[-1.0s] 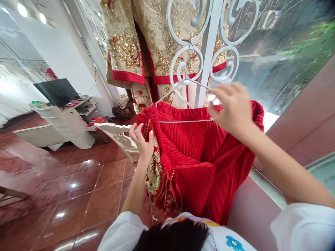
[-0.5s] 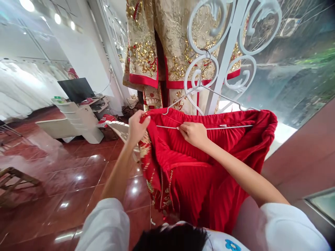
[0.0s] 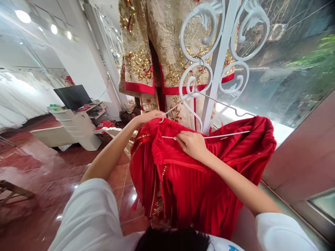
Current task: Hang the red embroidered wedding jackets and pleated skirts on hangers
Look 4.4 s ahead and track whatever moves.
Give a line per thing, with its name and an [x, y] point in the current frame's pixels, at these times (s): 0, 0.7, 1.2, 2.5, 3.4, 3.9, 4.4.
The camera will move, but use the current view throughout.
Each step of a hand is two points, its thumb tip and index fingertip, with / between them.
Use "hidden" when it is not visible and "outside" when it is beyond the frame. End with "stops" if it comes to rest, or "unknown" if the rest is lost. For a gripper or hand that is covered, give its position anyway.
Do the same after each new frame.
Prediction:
red pleated embroidered skirt: [199, 171] [191, 170] [201, 171] [201, 167] [196, 168] [193, 163] [194, 162]
left hand: [167, 111]/[162, 116] [204, 137]/[204, 132] [209, 139]/[205, 143] [212, 137]/[210, 138] [208, 137]/[205, 139] [210, 137]/[207, 139] [209, 134]/[208, 136]
right hand: [178, 137]/[180, 142] [251, 126]/[251, 123] [298, 109]/[282, 105] [275, 133]/[256, 131] [257, 102]/[251, 105] unknown

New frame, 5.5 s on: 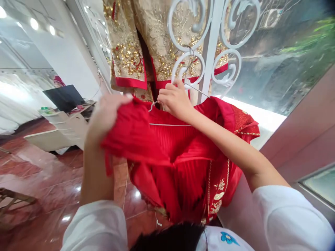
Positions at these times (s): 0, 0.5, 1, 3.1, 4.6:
red pleated embroidered skirt: [183, 155] [191, 153] [180, 153] [193, 150] [197, 149]
white wire hanger: [181, 101] [190, 99] stops
left hand: [144, 104]/[138, 118] [148, 112]/[151, 110] [138, 96]/[132, 107] [156, 154]/[152, 153] [195, 177]/[199, 189]
right hand: [158, 99]/[161, 104] [232, 104]/[227, 98] [221, 112]/[222, 120] unknown

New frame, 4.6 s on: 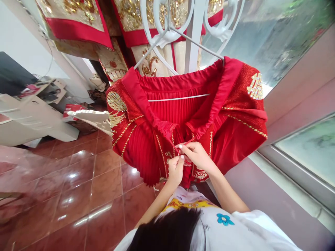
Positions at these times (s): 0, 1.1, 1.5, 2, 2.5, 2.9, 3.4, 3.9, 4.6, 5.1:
red pleated embroidered skirt: [186, 125] [186, 126] [187, 127] [185, 129] [181, 129] [183, 130] [181, 132] [184, 136] [181, 131] [181, 129]
left hand: [184, 154]/[188, 163] [169, 141]/[160, 131] [154, 144]/[154, 145] [71, 132]/[65, 140] [106, 122]/[103, 122] [183, 123]/[168, 114] [168, 131]/[167, 133] [162, 120]/[173, 102] [152, 103]/[146, 113] [156, 110]/[160, 108]
right hand: [178, 146]/[179, 155] [173, 152]/[170, 154] [176, 152]/[174, 158] [231, 112]/[222, 118] [225, 103]/[223, 106] [201, 111]/[196, 111] [214, 115]/[211, 122] [212, 89]/[200, 102] [210, 94]/[215, 92] [206, 102]/[206, 108]

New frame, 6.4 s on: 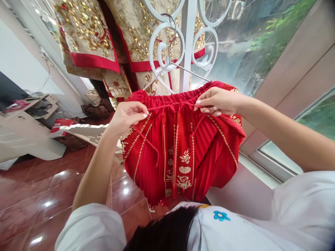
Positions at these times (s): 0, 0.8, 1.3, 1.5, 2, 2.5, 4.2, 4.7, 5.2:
red pleated embroidered skirt: [181, 139] [183, 137] [185, 137] [187, 137] [185, 140] [186, 139] [179, 137] [178, 132] [177, 130]
left hand: [151, 114]/[149, 114] [180, 98]/[178, 102] [161, 107]/[161, 109] [160, 111]/[159, 115] [165, 102]/[154, 103] [162, 107]/[154, 109] [171, 103]/[175, 96] [170, 145]/[163, 137] [170, 142]/[163, 139]
right hand: [192, 105]/[196, 111] [184, 94]/[176, 99] [193, 102]/[193, 105] [192, 103]/[194, 105] [191, 99]/[200, 104] [199, 104]/[215, 109] unknown

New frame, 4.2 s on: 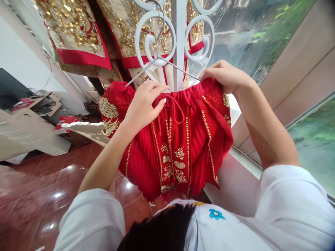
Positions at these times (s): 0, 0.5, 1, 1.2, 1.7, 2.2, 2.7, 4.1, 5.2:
red pleated embroidered skirt: [170, 138] [172, 131] [171, 129] [171, 130] [170, 129] [172, 129] [170, 126] [166, 132] [167, 129]
left hand: [161, 102]/[166, 95] [164, 144]/[157, 137] [164, 142]/[158, 138] [170, 150]/[165, 144] [147, 147]/[141, 145] [171, 149]/[169, 147] [169, 153]/[170, 153] [168, 154]/[171, 156] [139, 143]/[134, 141]

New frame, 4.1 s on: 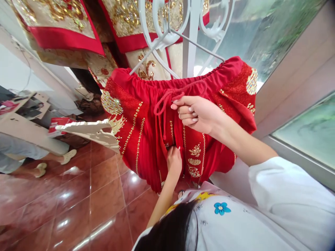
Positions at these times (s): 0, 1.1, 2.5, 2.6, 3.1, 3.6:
red pleated embroidered skirt: [178, 125] [179, 123] [165, 123] [162, 124] [184, 129] [181, 126]
white wire hanger: [173, 56] [173, 56] [173, 56] [173, 56] [173, 56] [180, 46]
left hand: [178, 149]/[181, 151] [149, 140]/[143, 138] [239, 115]/[235, 114] [236, 113]/[232, 116] [108, 99]/[93, 90] [117, 91]/[113, 96]
right hand: [174, 104]/[173, 110] [215, 130]/[220, 124] [248, 152]/[250, 146] [235, 148]/[233, 141] [257, 109]/[259, 87] [233, 50]/[241, 66]

